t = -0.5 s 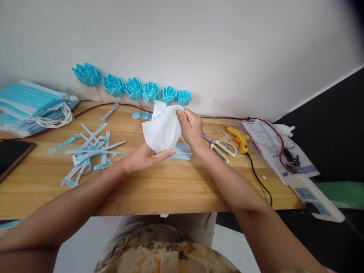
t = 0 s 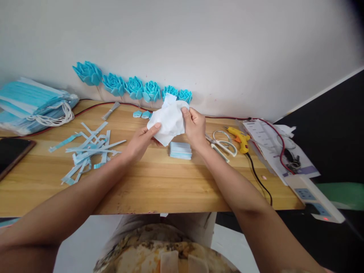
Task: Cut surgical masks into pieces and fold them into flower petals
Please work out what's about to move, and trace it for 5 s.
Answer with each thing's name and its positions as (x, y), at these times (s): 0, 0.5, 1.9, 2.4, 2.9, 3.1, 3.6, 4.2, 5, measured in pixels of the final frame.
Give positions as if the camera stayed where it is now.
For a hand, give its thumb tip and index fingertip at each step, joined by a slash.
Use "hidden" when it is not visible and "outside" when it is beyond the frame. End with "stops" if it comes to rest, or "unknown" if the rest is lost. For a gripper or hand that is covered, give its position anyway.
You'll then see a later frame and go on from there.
white surgical mask sheet: (168, 121) (168, 123) (172, 119) (164, 126) (166, 136) (168, 137) (169, 135) (165, 150) (170, 117)
left hand: (161, 124)/(163, 137) (175, 143)/(170, 149) unknown
right hand: (183, 105)/(189, 121) (183, 105)/(191, 121) (187, 104)/(195, 119) (180, 110)/(179, 117) (173, 113)/(183, 124) (174, 110)/(188, 124) (175, 108)/(190, 122) (161, 130)/(161, 126) (194, 95)/(194, 106)

